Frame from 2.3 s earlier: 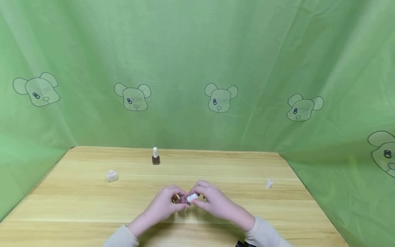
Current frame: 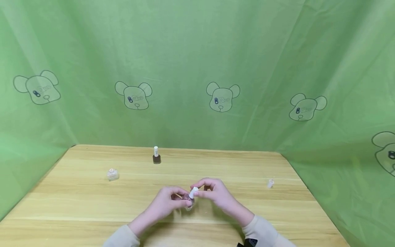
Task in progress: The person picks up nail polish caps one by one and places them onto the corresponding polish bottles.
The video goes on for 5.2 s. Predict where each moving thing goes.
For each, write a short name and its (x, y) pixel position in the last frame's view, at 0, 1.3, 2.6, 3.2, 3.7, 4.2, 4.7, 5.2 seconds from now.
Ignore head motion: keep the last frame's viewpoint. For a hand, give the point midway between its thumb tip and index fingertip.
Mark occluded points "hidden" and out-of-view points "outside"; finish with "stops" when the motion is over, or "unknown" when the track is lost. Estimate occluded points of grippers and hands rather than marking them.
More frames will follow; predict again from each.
right hand: (203, 189) (203, 186) (202, 186) (205, 189) (203, 182) (204, 187) (204, 181) (202, 183)

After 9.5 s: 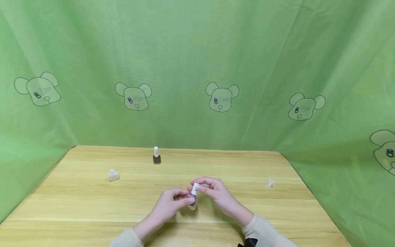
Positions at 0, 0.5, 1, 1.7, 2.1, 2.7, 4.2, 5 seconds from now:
mauve nail polish bottle: (192, 202) (193, 204) (192, 201) (193, 203) (193, 206) (192, 201) (187, 192) (195, 163)
white brush cap of mauve polish: (195, 189) (196, 191) (195, 188) (196, 190) (195, 193) (194, 188) (190, 184) (195, 157)
left hand: (203, 196) (204, 200) (203, 196) (203, 198) (203, 202) (202, 196) (197, 190) (205, 162)
right hand: (203, 184) (204, 188) (203, 182) (204, 187) (203, 190) (203, 182) (206, 182) (251, 177)

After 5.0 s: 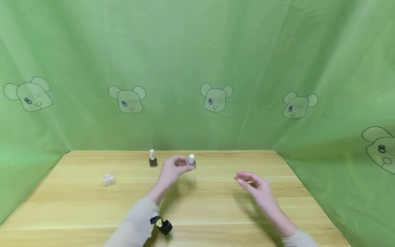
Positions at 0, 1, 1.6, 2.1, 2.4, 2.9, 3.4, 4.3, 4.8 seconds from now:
white brush cap of pale pink polish: (268, 180) (268, 180) (267, 181) (268, 182) (268, 182) (268, 182) (268, 182) (262, 176) (255, 177)
left hand: (201, 163) (204, 160) (203, 161) (203, 162) (201, 159) (194, 162) (186, 169) (157, 169) (134, 161)
right hand: (247, 177) (282, 172) (277, 177) (275, 180) (275, 180) (275, 179) (276, 179) (270, 174) (262, 175)

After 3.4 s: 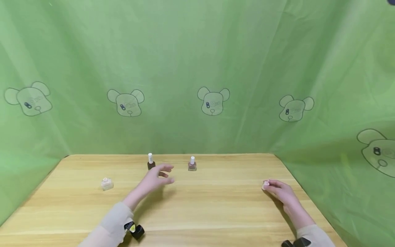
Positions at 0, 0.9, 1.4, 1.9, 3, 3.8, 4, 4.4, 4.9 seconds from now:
pale pink nail polish bottle: (107, 185) (107, 185) (107, 185) (107, 185) (107, 183) (122, 181) (129, 178) (140, 178) (153, 183)
white brush cap of pale pink polish: (266, 185) (260, 179) (253, 180) (245, 184) (226, 196) (216, 189) (212, 188) (207, 188) (199, 187)
left hand: (184, 172) (154, 172) (132, 164) (120, 167) (119, 183) (134, 180) (141, 178) (151, 177) (165, 183)
right hand: (274, 181) (268, 177) (260, 178) (252, 182) (234, 195) (223, 189) (220, 189) (215, 188) (208, 188)

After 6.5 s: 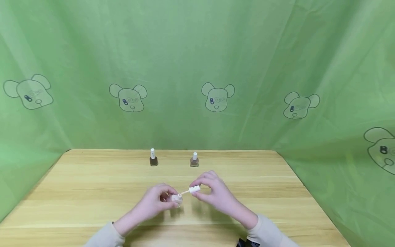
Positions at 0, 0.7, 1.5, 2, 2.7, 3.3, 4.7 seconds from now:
pale pink nail polish bottle: (177, 200) (180, 204) (181, 208) (182, 208) stops
white brush cap of pale pink polish: (194, 189) (193, 194) (190, 201) (189, 201) (187, 196) stops
left hand: (189, 200) (192, 205) (195, 207) stops
right hand: (201, 189) (200, 195) (197, 203) (196, 202) (196, 192) stops

